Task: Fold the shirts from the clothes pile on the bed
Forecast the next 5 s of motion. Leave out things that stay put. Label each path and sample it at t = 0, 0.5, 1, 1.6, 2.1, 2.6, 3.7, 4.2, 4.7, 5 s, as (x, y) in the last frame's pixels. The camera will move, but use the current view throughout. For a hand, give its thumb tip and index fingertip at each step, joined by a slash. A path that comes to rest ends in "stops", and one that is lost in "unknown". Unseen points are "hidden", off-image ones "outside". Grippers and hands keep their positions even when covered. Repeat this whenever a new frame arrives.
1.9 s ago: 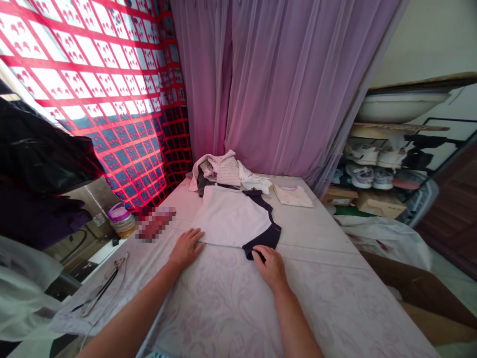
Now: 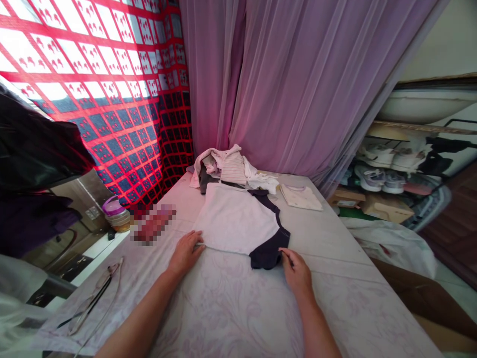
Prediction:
white shirt with navy sleeves: (240, 223) (242, 221) (239, 209) (242, 214) (242, 225) (244, 225) stops
left hand: (203, 246)/(203, 244) (199, 240)/(200, 242) (205, 204)/(202, 201) (203, 220)/(200, 217) (202, 224)/(203, 221) (207, 221)/(204, 220) (201, 232)/(200, 223) (202, 235)/(202, 227) (203, 237)/(202, 229) (203, 237)/(204, 231)
right hand: (284, 254)/(279, 249) (282, 257)/(272, 249) (281, 215)/(283, 213) (288, 234)/(291, 236) (296, 243)/(295, 241) (292, 244)/(291, 244) (298, 250)/(298, 243) (299, 253)/(296, 245) (302, 259)/(296, 250) (303, 264)/(297, 259)

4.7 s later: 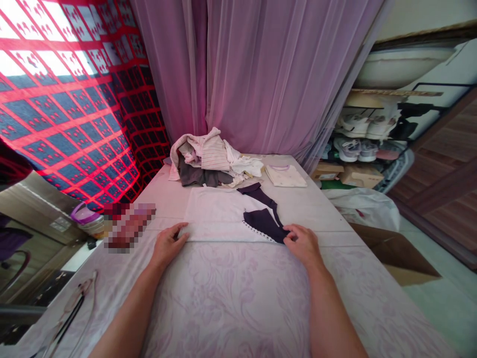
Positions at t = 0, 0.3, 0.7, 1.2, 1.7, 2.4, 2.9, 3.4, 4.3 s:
left hand: (187, 233)/(186, 225) (187, 233)/(188, 226) (207, 239)/(209, 227) (215, 241)/(215, 227) (220, 236)/(219, 223) (220, 237)/(219, 223) (220, 237)/(219, 223) (219, 236)/(218, 223) (193, 225)/(190, 223)
right hand: (290, 237)/(283, 230) (291, 242)/(284, 239) (265, 230)/(262, 220) (255, 235)/(254, 223) (248, 235)/(248, 220) (246, 236)/(245, 223) (272, 222)/(271, 221) (271, 215)/(269, 216) (283, 230)/(281, 225)

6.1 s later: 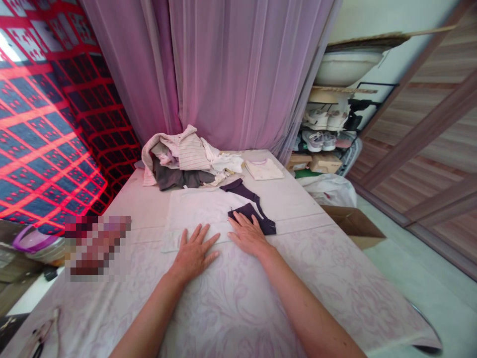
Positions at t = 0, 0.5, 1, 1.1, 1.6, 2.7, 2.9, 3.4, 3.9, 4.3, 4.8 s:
left hand: (218, 253)/(219, 235) (213, 250)/(208, 231) (208, 250)/(204, 231) (205, 249)/(200, 231) (195, 243)/(185, 226) (190, 242)/(186, 229) (189, 243)/(189, 232) stops
right hand: (229, 232)/(229, 216) (237, 224)/(241, 212) (228, 238)/(227, 222) (229, 238)/(228, 222) unknown

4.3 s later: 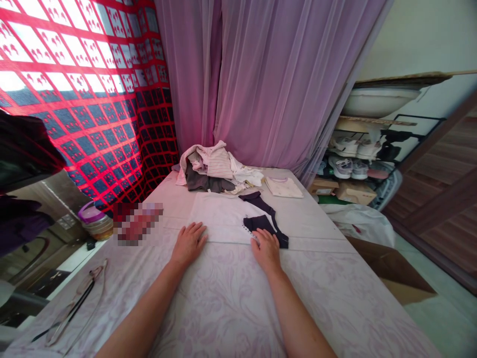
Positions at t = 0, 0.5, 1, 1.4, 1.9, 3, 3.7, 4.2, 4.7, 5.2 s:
right hand: (255, 239)/(251, 233) (254, 239)/(250, 233) (254, 240)/(250, 233) (255, 240)/(251, 234) (255, 240)/(252, 235) (255, 241)/(252, 235) (254, 242)/(252, 235) (245, 228)/(250, 218) stops

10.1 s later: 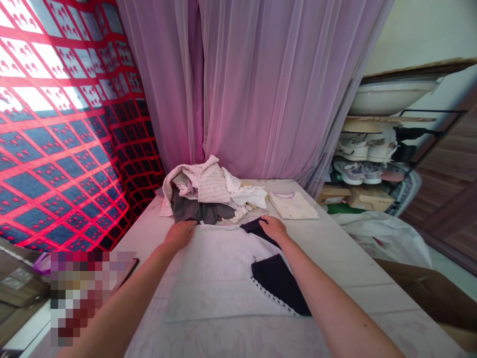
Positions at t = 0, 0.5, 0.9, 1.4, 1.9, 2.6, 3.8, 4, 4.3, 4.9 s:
white shirt with navy sleeves: (233, 268) (233, 272) (230, 277) (232, 280) (232, 278) stops
left hand: (191, 230)/(197, 224) (188, 236)/(189, 236) (182, 249)/(187, 248) (181, 252)/(185, 250) (180, 259)/(186, 256) (196, 253)/(198, 245) (207, 261)/(207, 245) (207, 261)/(207, 245) unknown
right hand: (261, 221)/(259, 218) (268, 237)/(264, 230) (282, 262)/(278, 250) (287, 272)/(281, 265) (290, 277)/(283, 274) (290, 245)/(288, 240) (269, 263)/(259, 247) (278, 285)/(258, 261) (273, 274)/(257, 259) (264, 277)/(253, 264)

